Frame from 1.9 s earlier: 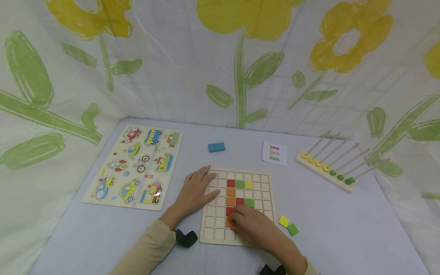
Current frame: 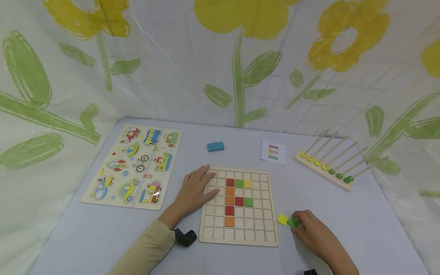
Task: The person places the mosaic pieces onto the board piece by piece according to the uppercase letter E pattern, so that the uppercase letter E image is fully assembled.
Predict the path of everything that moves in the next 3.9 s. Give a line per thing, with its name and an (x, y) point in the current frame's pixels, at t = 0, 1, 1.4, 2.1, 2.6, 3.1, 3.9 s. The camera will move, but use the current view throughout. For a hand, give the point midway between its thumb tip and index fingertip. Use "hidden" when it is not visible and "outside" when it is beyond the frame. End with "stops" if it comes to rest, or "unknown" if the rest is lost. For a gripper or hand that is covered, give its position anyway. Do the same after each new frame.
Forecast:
green square tile: (293, 222) (247, 221) (242, 223) stops
right hand: (290, 225) (246, 226) (239, 227) (235, 227) (256, 218) (279, 222) (276, 215)

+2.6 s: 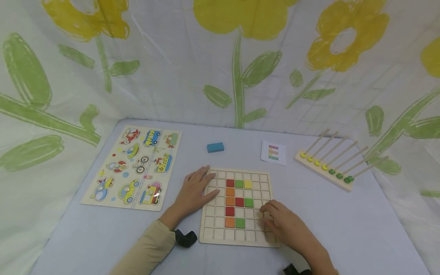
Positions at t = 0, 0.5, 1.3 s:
right hand: (257, 219) (280, 222) (277, 216)

